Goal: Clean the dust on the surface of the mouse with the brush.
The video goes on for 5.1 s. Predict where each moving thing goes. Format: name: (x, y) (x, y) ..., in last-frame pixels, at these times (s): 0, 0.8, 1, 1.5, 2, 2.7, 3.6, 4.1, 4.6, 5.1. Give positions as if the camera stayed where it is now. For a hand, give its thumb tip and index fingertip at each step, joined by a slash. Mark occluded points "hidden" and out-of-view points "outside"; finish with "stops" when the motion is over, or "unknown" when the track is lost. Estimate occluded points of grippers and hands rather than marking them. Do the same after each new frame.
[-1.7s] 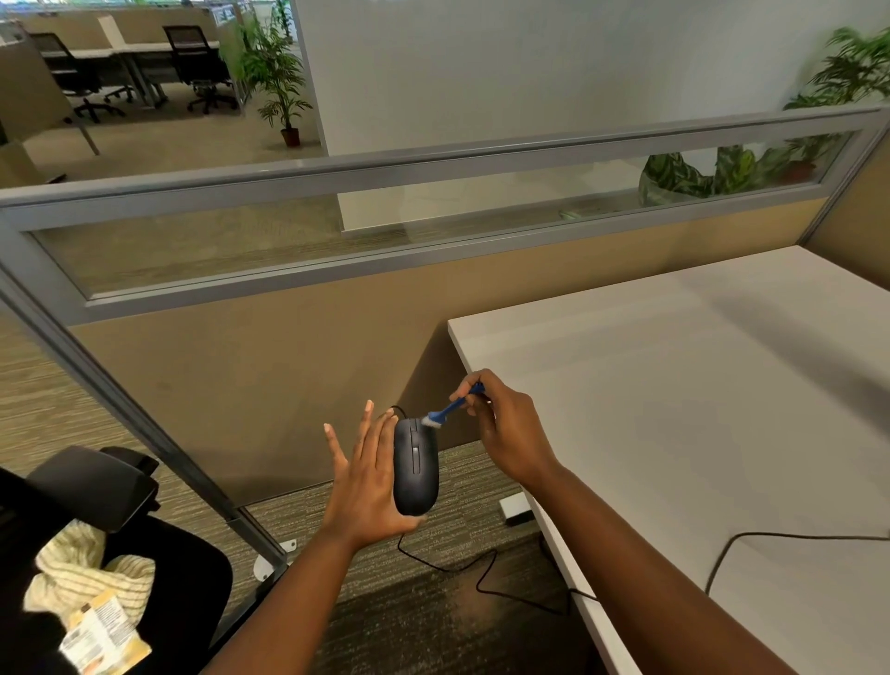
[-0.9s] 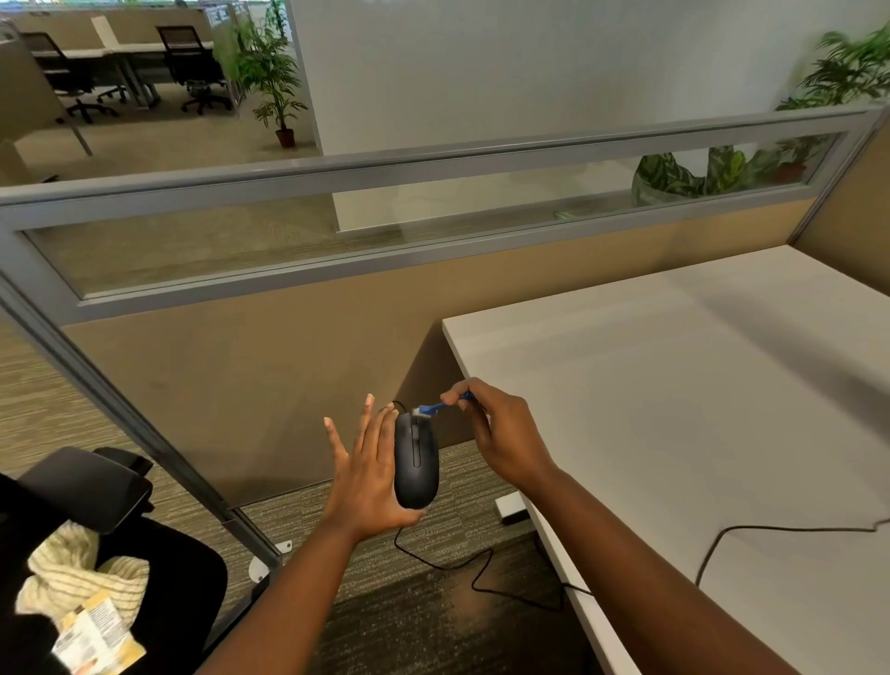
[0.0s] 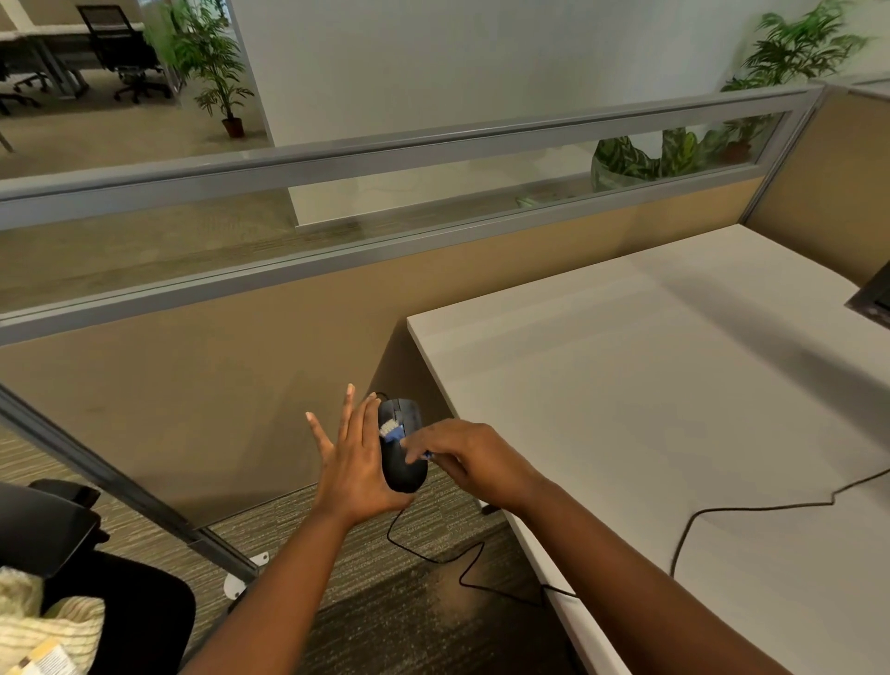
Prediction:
black wired computer mouse: (402, 445) (380, 434) (377, 433) (380, 437) (382, 442) (393, 452) (394, 454) (379, 452) (365, 440) (371, 437)
small blue cleaning brush: (400, 437) (404, 454) (419, 453) (431, 419) (442, 404) (425, 391) (423, 395) (419, 403) (404, 449) (397, 464)
left hand: (419, 491)/(372, 397) (407, 479)/(349, 392) (402, 480)/(345, 392) (404, 483)/(346, 395) (404, 493)/(352, 399) (406, 507)/(367, 404) (410, 512)/(365, 409) (402, 502)/(347, 403) (394, 485)/(334, 397) (400, 482)/(339, 398)
right hand: (428, 450)/(409, 451) (422, 447)/(406, 447) (434, 439)/(419, 440) (451, 404)/(440, 401) (458, 389)/(451, 385) (445, 382)/(435, 377) (441, 387)/(436, 381) (431, 407)/(419, 398) (422, 432)/(405, 426) (412, 454)/(399, 451)

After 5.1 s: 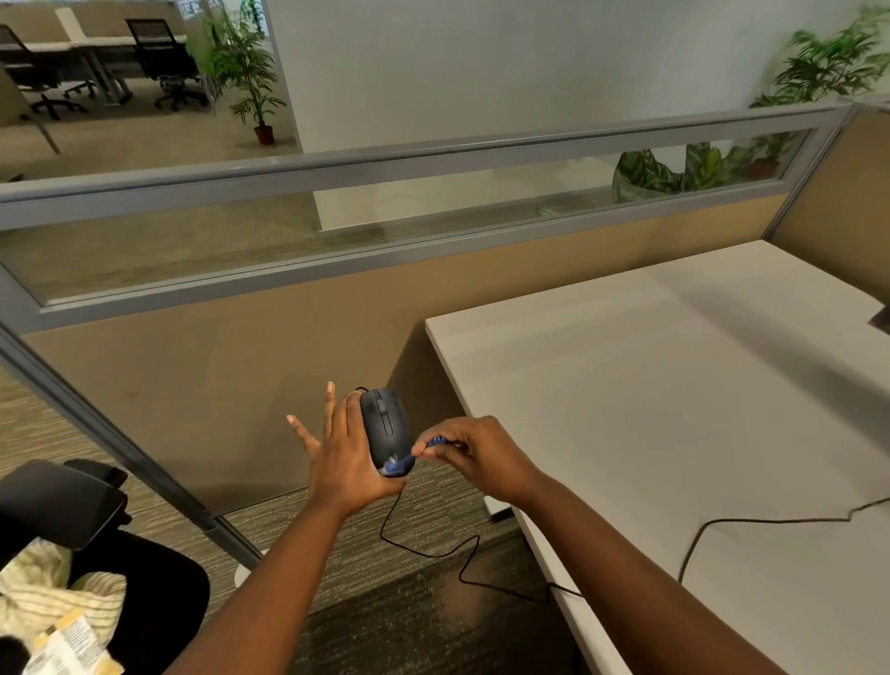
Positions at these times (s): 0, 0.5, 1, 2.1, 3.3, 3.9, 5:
black wired computer mouse: (387, 431) (398, 441) (401, 455) (398, 452) (386, 437) (384, 439) (395, 447)
small blue cleaning brush: (412, 457) (440, 400) (441, 395) (460, 398) (432, 455) (424, 413) (439, 387)
left hand: (412, 477)/(357, 393) (415, 496)/(368, 400) (413, 513)/(372, 412) (412, 507)/(377, 401) (406, 490)/(355, 399) (402, 494)/(354, 401) (407, 503)/(371, 403)
right hand: (426, 448)/(414, 445) (454, 391)/(448, 386) (453, 390)/(449, 379) (471, 387)/(468, 381) (444, 443)/(430, 443) (445, 399)/(432, 396) (455, 383)/(445, 376)

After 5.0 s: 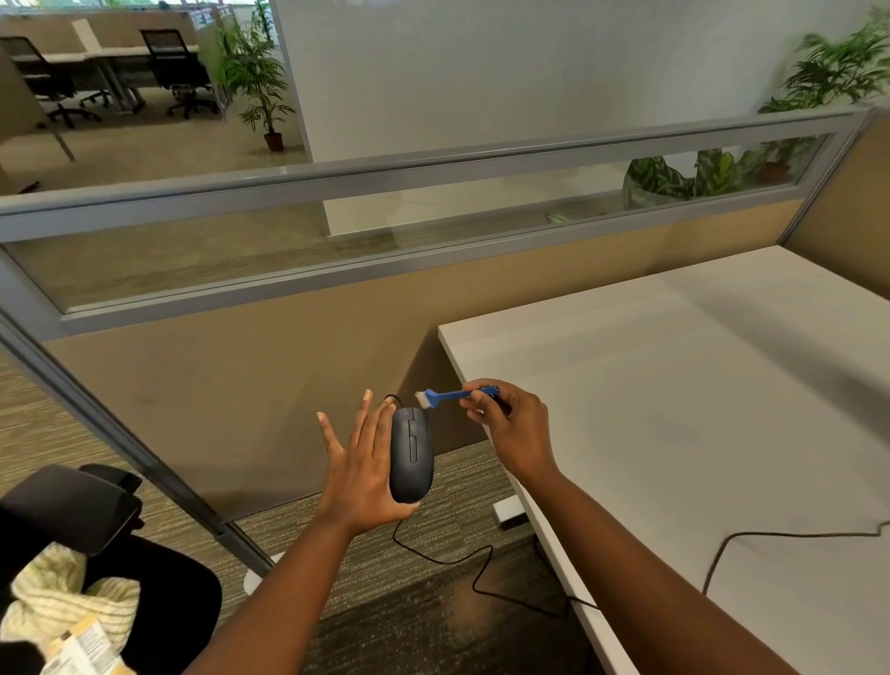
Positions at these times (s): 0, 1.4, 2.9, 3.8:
black wired computer mouse: (410, 455) (410, 454) (395, 430) (392, 429)
small blue cleaning brush: (456, 395) (443, 412) (432, 422) (430, 435)
left hand: (422, 512)/(386, 410) (409, 510)/(380, 409) (409, 479)/(357, 393) (415, 461)/(356, 394)
right hand: (472, 391)/(462, 384) (460, 411)/(444, 401) (450, 421)/(434, 416) (446, 428)/(431, 425)

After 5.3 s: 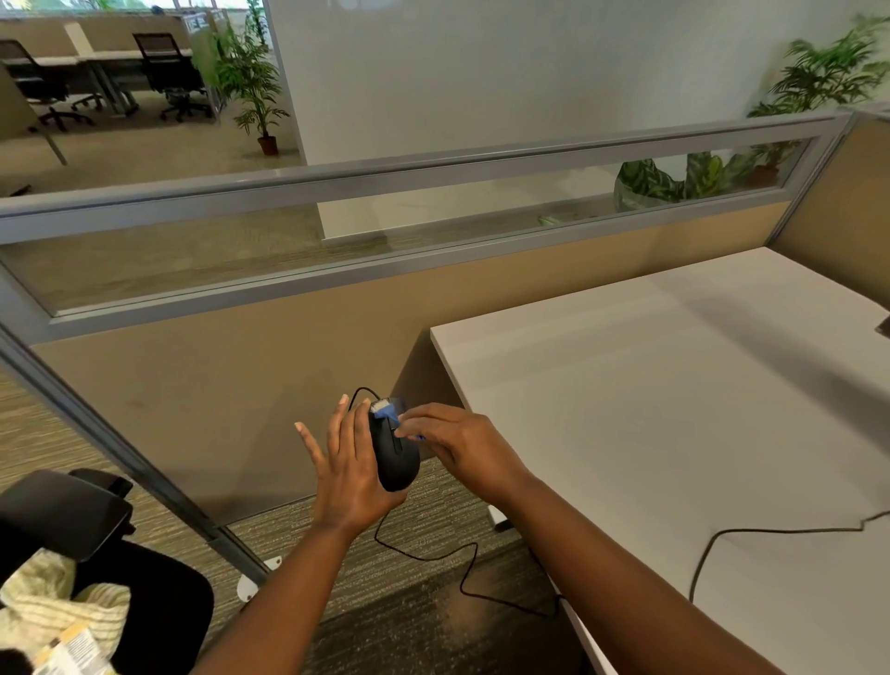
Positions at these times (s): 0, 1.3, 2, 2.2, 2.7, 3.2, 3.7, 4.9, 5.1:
black wired computer mouse: (395, 445) (396, 446) (376, 434) (349, 425) (358, 424) (376, 428) (385, 437) (391, 451) (392, 454)
small blue cleaning brush: (394, 419) (430, 401) (420, 418) (422, 448) (426, 437) (434, 411) (423, 407) (421, 398) (413, 406)
left hand: (408, 493)/(361, 412) (412, 502)/(366, 404) (406, 478)/(339, 398) (390, 464)/(313, 402) (399, 465)/(322, 400) (408, 473)/(341, 395) (410, 482)/(350, 399) (408, 503)/(366, 406) (406, 505)/(366, 409)
right hand: (419, 437)/(398, 427) (452, 394)/(438, 388) (438, 422)/(420, 416) (440, 436)/(424, 435) (443, 423)/(425, 423) (451, 402)/(434, 402) (444, 396)/(427, 396) (439, 394)/(423, 390) (434, 401)/(417, 398)

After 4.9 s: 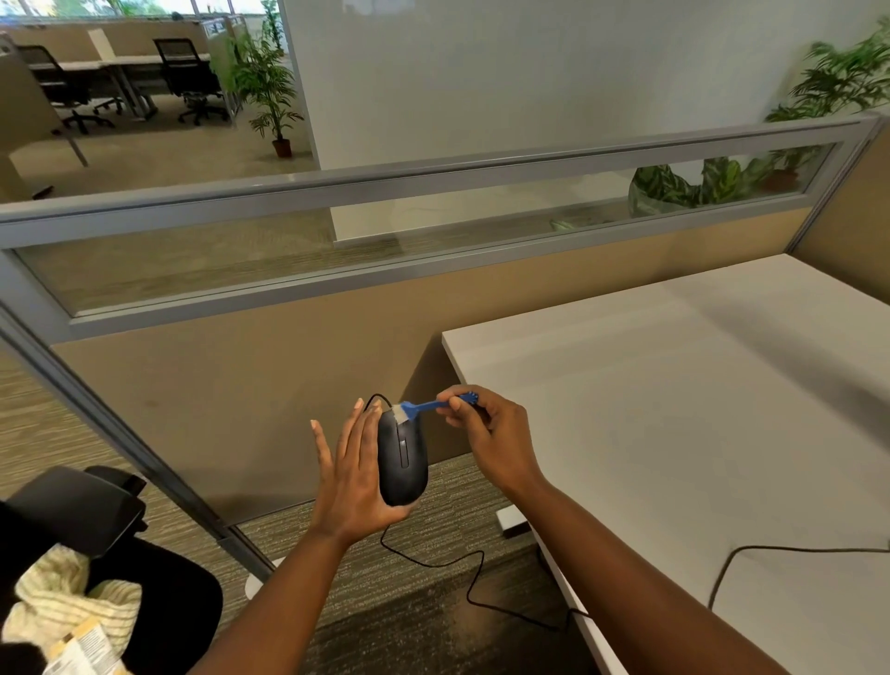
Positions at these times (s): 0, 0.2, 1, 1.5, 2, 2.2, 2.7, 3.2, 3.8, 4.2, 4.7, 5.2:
black wired computer mouse: (402, 457) (403, 460) (403, 462) (401, 461) (386, 450) (384, 446) (391, 451) (391, 452) (396, 452) (402, 454) (401, 459) (406, 462)
small blue cleaning brush: (434, 405) (425, 413) (417, 428) (408, 433) (401, 484) (412, 486) (416, 438) (420, 452) (434, 435) (441, 413) (436, 405) (431, 412)
left hand: (419, 510)/(377, 411) (416, 511)/(377, 414) (414, 522)/(377, 418) (411, 524)/(373, 422) (404, 513)/(354, 424) (410, 504)/(350, 420) (403, 514)/(359, 421) (409, 502)/(359, 422) (412, 507)/(365, 416) (417, 510)/(372, 416) stops
right hand: (452, 401)/(435, 396) (446, 407)/(429, 404) (435, 427)/(420, 421) (426, 444)/(408, 433) (416, 480)/(397, 476) (423, 480)/(405, 479) (433, 443)/(415, 436) (436, 447)/(419, 444) (449, 428)/(435, 424) (455, 411)/(442, 402) (452, 406)/(438, 397) (448, 410)/(434, 401)

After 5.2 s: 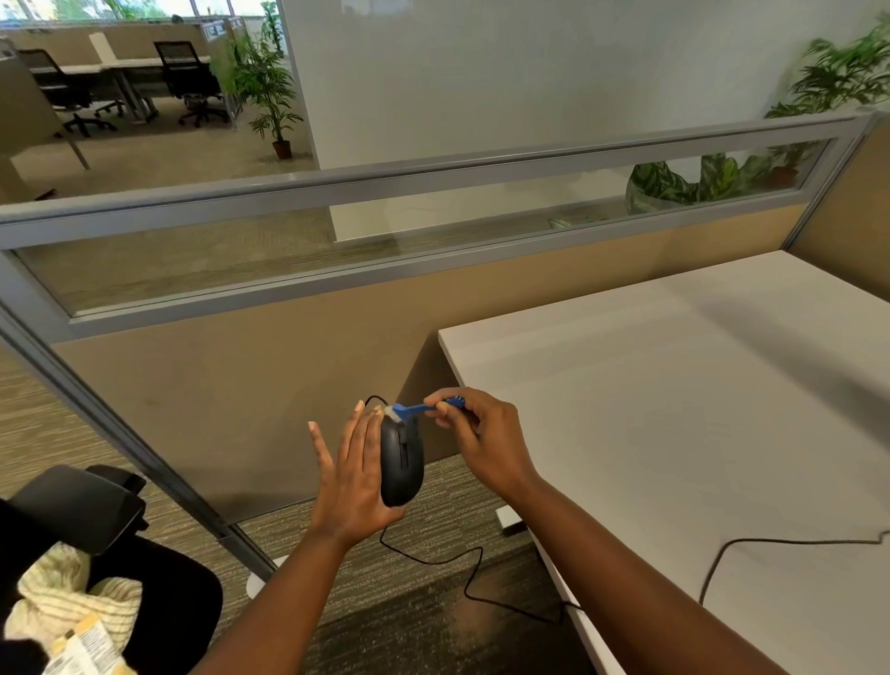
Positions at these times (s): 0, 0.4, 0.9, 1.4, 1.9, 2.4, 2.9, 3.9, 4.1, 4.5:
black wired computer mouse: (402, 458) (401, 458) (408, 456) (386, 446) (376, 433) (365, 431) (395, 448) (382, 427) (392, 430) (390, 422)
small blue cleaning brush: (424, 408) (429, 407) (440, 410) (424, 429) (425, 421) (435, 426) (454, 421) (459, 439) (460, 417) (482, 416)
left hand: (411, 513)/(372, 417) (411, 517)/(376, 414) (417, 514)/(380, 413) (411, 496)/(354, 407) (405, 475)/(339, 400) (403, 473)/(328, 405) (423, 499)/(364, 411) (420, 459)/(362, 402) (425, 464)/(370, 402) (430, 452)/(366, 395)
right hand: (441, 406)/(427, 397) (449, 404)/(432, 400) (460, 404)/(445, 399) (441, 430)/(423, 422) (442, 423)/(424, 414) (445, 424)/(439, 419) (473, 422)/(468, 429) (466, 421)/(463, 424) (466, 410)/(463, 412) (497, 407)/(489, 405)

